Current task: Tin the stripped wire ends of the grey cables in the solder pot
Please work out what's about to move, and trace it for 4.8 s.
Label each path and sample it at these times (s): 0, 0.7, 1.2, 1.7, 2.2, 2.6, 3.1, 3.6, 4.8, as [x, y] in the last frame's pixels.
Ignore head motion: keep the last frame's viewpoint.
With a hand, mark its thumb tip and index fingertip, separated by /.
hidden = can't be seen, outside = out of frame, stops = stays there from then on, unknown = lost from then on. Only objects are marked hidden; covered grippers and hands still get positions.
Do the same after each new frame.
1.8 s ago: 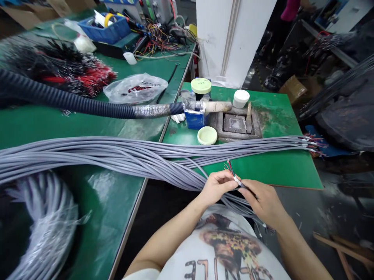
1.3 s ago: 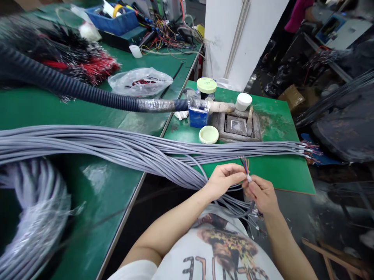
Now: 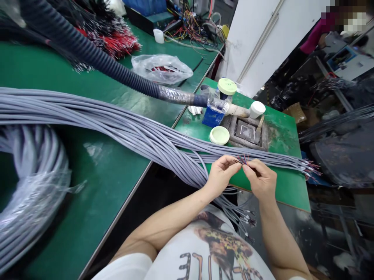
grey cable with stripped wire ends: [248, 166] [252, 187] [248, 180] [250, 181] [247, 157] [250, 153] [261, 176] [261, 175] [255, 174]
left hand: [241, 164]/[238, 165] [235, 164]/[232, 150] [229, 172]/[232, 169] [229, 165]/[232, 164] [234, 149]/[232, 152] [237, 147]/[237, 149] [223, 164]/[226, 162] [225, 165]/[229, 164] [226, 165]/[230, 164]
right hand: [245, 166]/[242, 169] [238, 140]/[237, 145] [225, 132]/[225, 134] [237, 133]/[236, 137] [238, 152]/[236, 150] [242, 147]/[240, 146] [257, 129]/[256, 131] [253, 130]/[253, 131] [240, 126]/[240, 129]

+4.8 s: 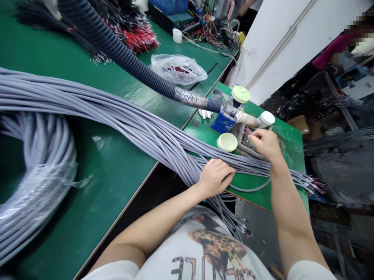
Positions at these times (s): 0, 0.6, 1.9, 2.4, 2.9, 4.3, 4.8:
grey cable with stripped wire ends: [261, 187] [264, 186] [251, 164] [246, 178] [246, 170] [255, 201] [235, 177]
left hand: [232, 175]/[237, 174] [232, 175]/[236, 174] [245, 157]/[247, 158] [241, 164]/[244, 167] [248, 176]/[253, 170] [244, 184]/[250, 187] [237, 177]/[238, 171]
right hand: [250, 136]/[249, 139] [261, 139]/[261, 141] [252, 169]/[246, 163] [249, 182]/[247, 167] [248, 173]/[254, 155] [246, 175]/[241, 170] [239, 172]/[236, 170]

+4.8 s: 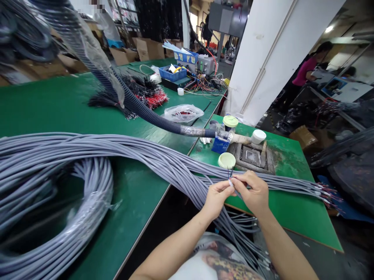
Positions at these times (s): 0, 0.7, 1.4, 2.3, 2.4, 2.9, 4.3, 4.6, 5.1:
grey cable with stripped wire ends: [233, 187] [223, 186] [277, 173] [275, 167] [285, 163] [282, 161] [230, 206] [230, 205] [234, 204]
left hand: [235, 187]/[237, 182] [223, 183]/[227, 181] [227, 191]/[230, 186] [225, 192]/[230, 186] [225, 191]/[229, 186] [225, 191]/[229, 187] [228, 193]/[233, 198] [226, 194]/[233, 198] [233, 193]/[233, 195]
right hand: [234, 180]/[231, 179] [235, 201]/[222, 198] [246, 146]/[242, 146] [246, 142]/[243, 143] [258, 140]/[255, 141] [267, 142]/[265, 143] [244, 228]/[231, 223] [243, 228]/[230, 223] [246, 229]/[236, 223]

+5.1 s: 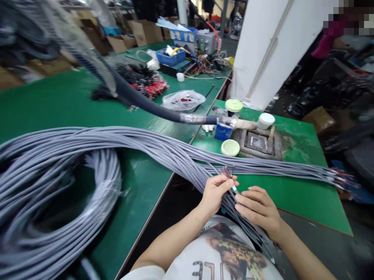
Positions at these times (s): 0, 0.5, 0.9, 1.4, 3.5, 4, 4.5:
grey cable with stripped wire ends: [236, 191] [304, 263] hidden hidden hidden hidden hidden
grey cable with stripped wire ends: hidden hidden hidden [253, 184] [234, 175] [237, 171] [239, 174]
left hand: [234, 181]/[235, 182] [277, 201]/[280, 191] [269, 176]/[267, 174] [242, 191]/[244, 180] [233, 177]/[230, 174] [235, 174]/[228, 172] [232, 172]/[230, 174]
right hand: [248, 215]/[237, 209] [313, 273]/[301, 254] [274, 217]/[265, 205] [254, 202]/[245, 193] unknown

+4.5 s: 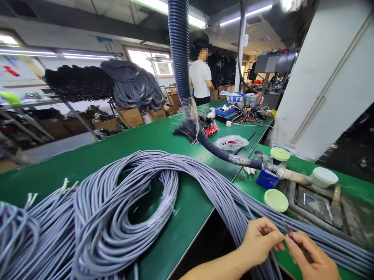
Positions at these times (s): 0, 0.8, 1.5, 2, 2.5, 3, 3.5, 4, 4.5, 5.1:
grey cable with stripped wire ends: [293, 243] outside outside outside outside outside outside outside outside outside
left hand: [284, 236]/[279, 238] [272, 233]/[269, 237] [272, 235]/[269, 237] [271, 237]/[269, 238] [271, 237]/[269, 239] [273, 237]/[269, 237] [273, 238]/[269, 238] [272, 238]/[270, 238] [272, 237]/[269, 237] [313, 238]/[310, 238]

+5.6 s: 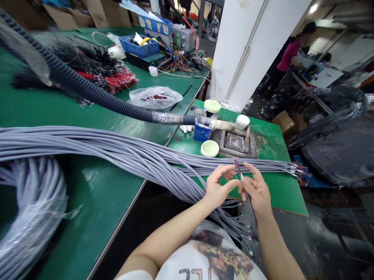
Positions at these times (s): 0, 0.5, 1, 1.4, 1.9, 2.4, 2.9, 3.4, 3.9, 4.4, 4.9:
grey cable with stripped wire ends: [249, 198] [244, 211] [238, 224] [237, 218] [232, 215] [228, 211] [225, 203] [229, 200] [222, 206] [225, 199] [226, 200]
left hand: [240, 181]/[239, 171] [243, 196]/[245, 196] [242, 208]/[242, 209] [239, 202]/[237, 203] [233, 200]/[230, 202] [226, 192]/[225, 195] [217, 178]/[219, 181] [225, 184]/[224, 186] [218, 187]/[221, 187] [219, 179]/[219, 180] [220, 181]/[220, 181]
right hand: [242, 180]/[243, 164] [240, 181]/[237, 183] [255, 162]/[253, 167] [233, 182]/[233, 189] [232, 183]/[235, 190] [231, 182]/[228, 185] [229, 194]/[220, 188] [221, 171]/[224, 174] [218, 166]/[216, 171] [224, 174]/[220, 173] [218, 167]/[220, 173]

